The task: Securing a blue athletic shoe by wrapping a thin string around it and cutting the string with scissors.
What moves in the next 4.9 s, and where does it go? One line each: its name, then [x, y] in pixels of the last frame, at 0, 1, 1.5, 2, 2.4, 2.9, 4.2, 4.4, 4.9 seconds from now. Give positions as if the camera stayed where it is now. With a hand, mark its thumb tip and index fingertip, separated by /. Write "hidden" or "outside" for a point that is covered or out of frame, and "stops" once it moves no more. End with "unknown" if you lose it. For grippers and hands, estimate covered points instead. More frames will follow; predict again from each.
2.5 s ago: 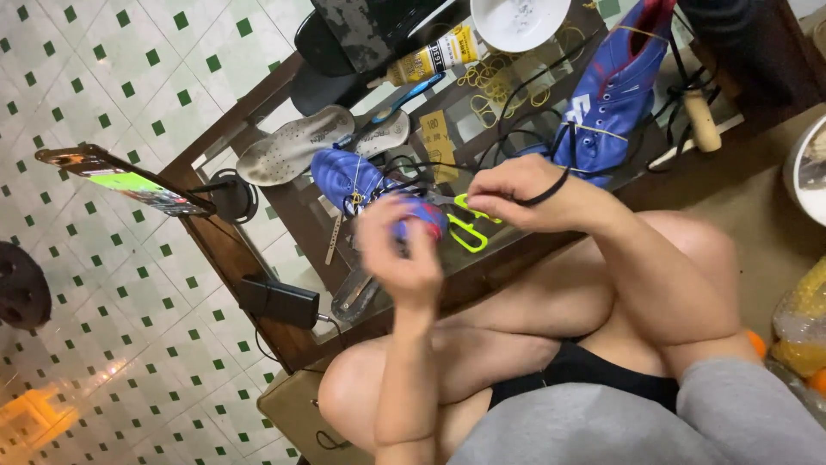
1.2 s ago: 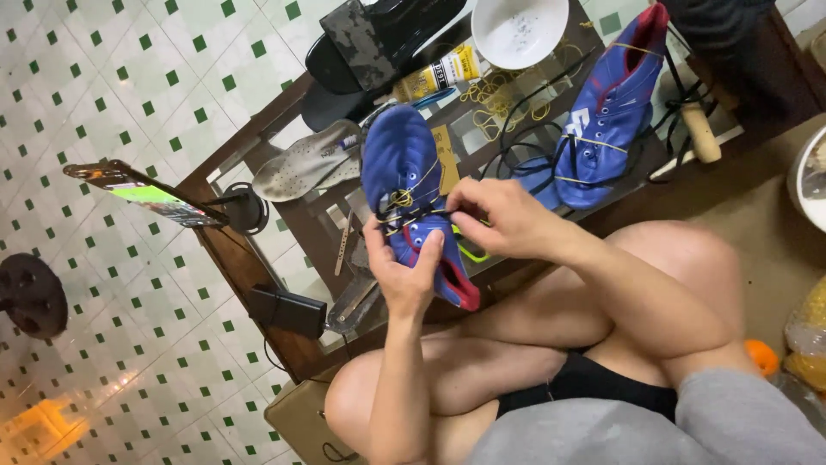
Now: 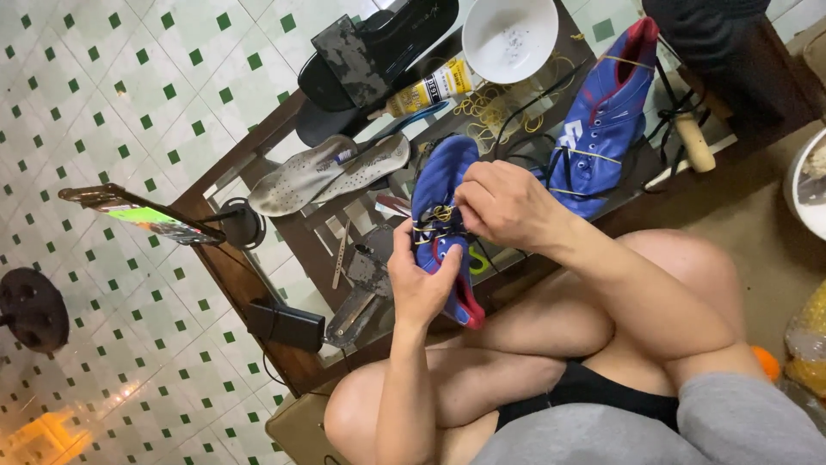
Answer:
blue athletic shoe with red lining: [441, 230] [453, 270] [450, 276] [456, 308] [460, 269] [453, 235] [459, 272] [475, 284] [453, 249]
black shoelace: [439, 225] [453, 270] [447, 277] [459, 317] [453, 262] [449, 237] [448, 272] [470, 281] [456, 250]
knotted yellow rubber band string: [440, 216] [455, 234] [454, 236] [468, 239] [457, 238] [441, 228] [473, 213] [477, 235] [450, 221]
left hand: [458, 250]/[427, 218] [456, 289]/[427, 223] [447, 300]/[429, 231] [445, 325]/[439, 259] [459, 295]/[450, 231] [465, 252]/[428, 200] [452, 299]/[445, 237] [467, 312]/[467, 243] [458, 271]/[422, 209]
right hand: [457, 198]/[461, 198] [492, 182]/[484, 184] [492, 177]/[493, 202] [491, 177]/[494, 192] [464, 205]/[456, 209] [447, 214]/[446, 214] [506, 167]/[522, 177] [488, 168]/[489, 176] [448, 227]/[460, 211]

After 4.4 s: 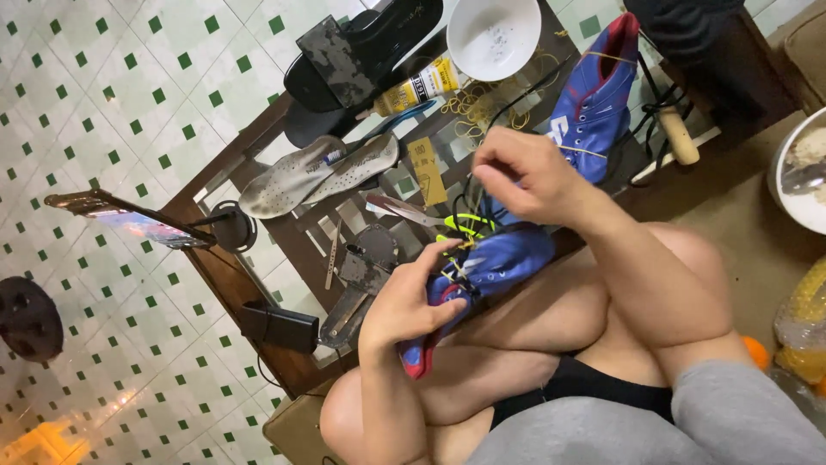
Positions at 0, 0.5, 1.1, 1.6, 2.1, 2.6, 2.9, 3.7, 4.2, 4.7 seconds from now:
blue athletic shoe with red lining: [467, 284] [445, 250] [447, 240] [437, 224] [429, 218] [421, 213] [430, 211] [439, 233] [445, 236] [423, 230]
black shoelace: [462, 282] [448, 250] [454, 242] [434, 225] [436, 218] [434, 214] [432, 214] [439, 227] [449, 234] [457, 230]
knotted yellow rubber band string: [467, 235] [441, 222] [445, 222] [415, 218] [415, 215] [405, 215] [412, 212] [421, 220] [429, 227] [408, 225]
left hand: [460, 312]/[458, 243] [450, 271]/[413, 210] [453, 265]/[435, 229] [438, 251]/[422, 214] [421, 244]/[409, 210] [422, 243]/[403, 212] [425, 244]/[411, 211] [438, 253]/[427, 218] [441, 256]/[430, 222] [423, 254]/[406, 220]
right hand: [477, 169]/[478, 176] [438, 229]/[451, 212] [459, 183]/[463, 193] [456, 223]/[454, 222] [463, 216]/[457, 218] [463, 222]/[454, 220] [463, 213]/[451, 215] [461, 229]/[467, 226] [474, 241]/[496, 245] [498, 236]/[530, 252]

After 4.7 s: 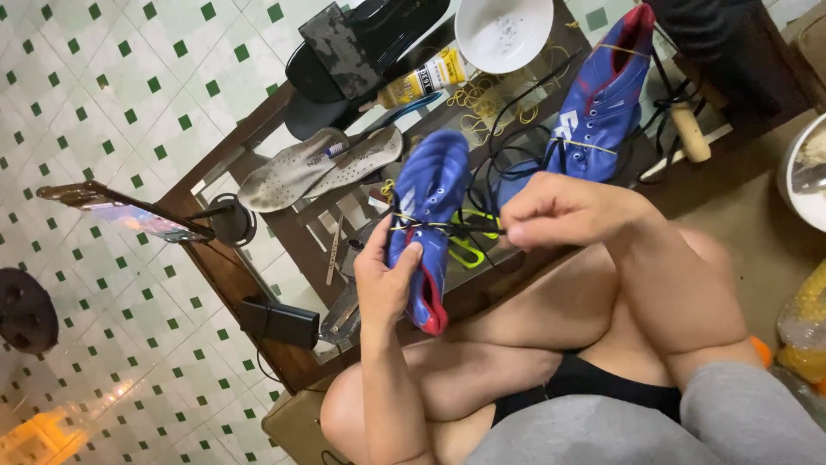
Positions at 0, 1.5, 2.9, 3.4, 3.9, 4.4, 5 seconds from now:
blue athletic shoe with red lining: [426, 226] [446, 230] [438, 218] [422, 218] [447, 257] [452, 239] [456, 226]
black shoelace: [462, 227] [443, 230] [452, 222] [455, 252] [480, 246] [433, 234] [445, 228]
knotted yellow rubber band string: [410, 221] [427, 222] [420, 211] [401, 219] [429, 241] [427, 225] [436, 214]
left hand: [425, 250]/[408, 215] [448, 256]/[426, 222] [439, 242]/[415, 212] [426, 245]/[402, 221] [431, 279]/[425, 240] [453, 266]/[435, 230] [466, 257]/[442, 225]
right hand: [504, 234]/[537, 251] [456, 227]/[459, 227] [491, 233]/[510, 227] [490, 296]/[513, 298] [540, 238]/[566, 253] [455, 236]/[452, 236] [458, 231]/[466, 234]

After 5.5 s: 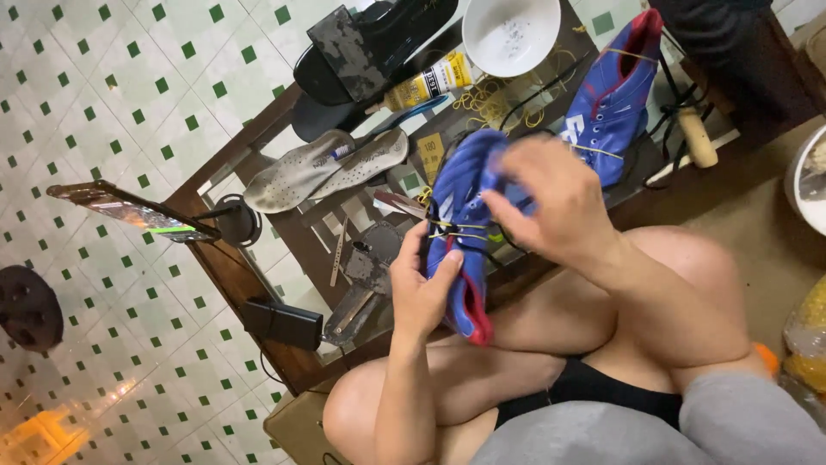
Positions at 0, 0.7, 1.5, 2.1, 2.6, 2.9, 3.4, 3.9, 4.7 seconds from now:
blue athletic shoe with red lining: [461, 232] [500, 243] [532, 268] [499, 238] [503, 230] [494, 231] [506, 220] [490, 234] [476, 239]
black shoelace: [458, 243] [492, 255] [515, 272] [493, 241] [472, 254] [462, 260] [447, 262] [449, 239] [438, 231]
knotted yellow rubber band string: [454, 229] [497, 241] [532, 260] [501, 232] [497, 225] [494, 231] [503, 220] [485, 232] [473, 243]
left hand: [460, 257]/[441, 221] [458, 248]/[482, 246] [495, 261]/[492, 271] [471, 245]/[480, 235] [458, 303]/[460, 289] [439, 350]/[414, 351] [382, 353]/[385, 360] [467, 248]/[459, 247] [450, 242]/[447, 249]
right hand: [485, 189]/[504, 155] [466, 208]/[474, 198] [480, 243]/[471, 232] [464, 205]/[461, 183] [472, 193]/[467, 160] [473, 196]/[467, 157] [493, 186]/[483, 156] [466, 191]/[469, 168] [461, 194]/[476, 175]

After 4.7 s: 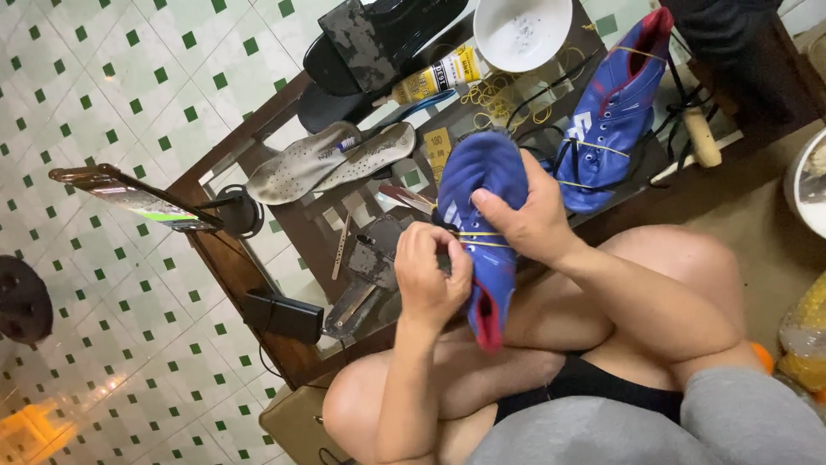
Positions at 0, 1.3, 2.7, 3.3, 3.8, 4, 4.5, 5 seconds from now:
blue athletic shoe with red lining: [481, 235] [487, 218] [514, 224] [504, 241] [495, 232] [504, 225] [516, 243] [511, 227]
black shoelace: [444, 226] [455, 243] [473, 234] [466, 254] [451, 237] [462, 238] [479, 260] [468, 244]
knotted yellow rubber band string: [479, 239] [481, 216] [503, 227] [494, 239] [484, 231] [494, 226] [501, 234] [498, 223]
left hand: [456, 237]/[453, 244] [474, 295]/[458, 300] [497, 258]/[484, 246] [455, 236]/[468, 243] [438, 232]/[443, 236] [447, 234]/[459, 229] [474, 249]/[485, 252] [461, 233]/[459, 233]
right hand: [467, 189]/[482, 170] [470, 165]/[479, 150] [503, 175]/[498, 161] [478, 198]/[467, 180] [468, 188]/[464, 172] [475, 183]/[472, 167] [467, 205]/[461, 194] [471, 186]/[462, 166]

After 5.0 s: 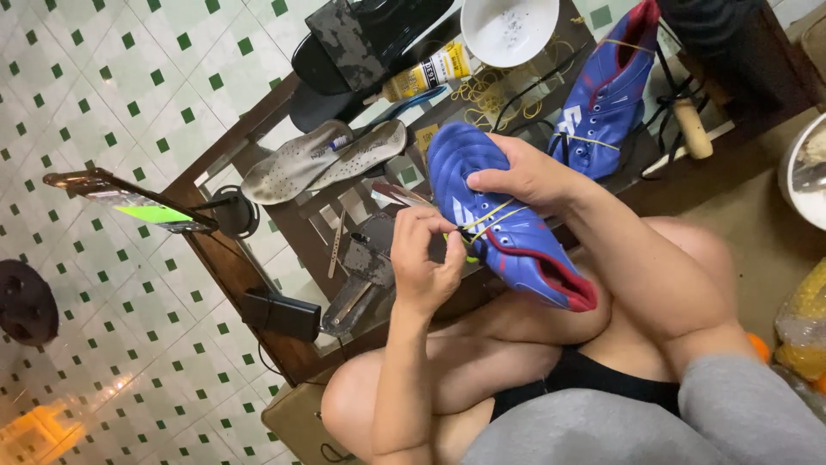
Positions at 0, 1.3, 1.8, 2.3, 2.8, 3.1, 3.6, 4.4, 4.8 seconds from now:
blue athletic shoe with red lining: [506, 222] [518, 217] [525, 210] [534, 206] [541, 219] [528, 238] [521, 241] [521, 244] [524, 230]
black shoelace: [462, 240] [472, 251] [461, 260] [423, 309] [492, 224] [485, 234] [472, 253] stops
knotted yellow rubber band string: [493, 218] [504, 216] [513, 209] [517, 206] [521, 211] [504, 228] [498, 232] [497, 233] [505, 218]
left hand: [455, 230]/[453, 230] [460, 271]/[463, 273] [444, 321]/[450, 327] [381, 398]/[379, 395] [402, 254]/[399, 237] [485, 249]/[505, 244] [461, 259]/[487, 261] [473, 257]/[488, 263] [473, 267]/[464, 258]
right hand: [465, 182]/[456, 162] [483, 180]/[473, 155] [491, 174]/[481, 147] [503, 168]/[490, 148] [494, 163]/[493, 167] [470, 188]/[474, 192] [465, 200]/[466, 200] [465, 200]/[465, 198] [474, 184]/[471, 178]

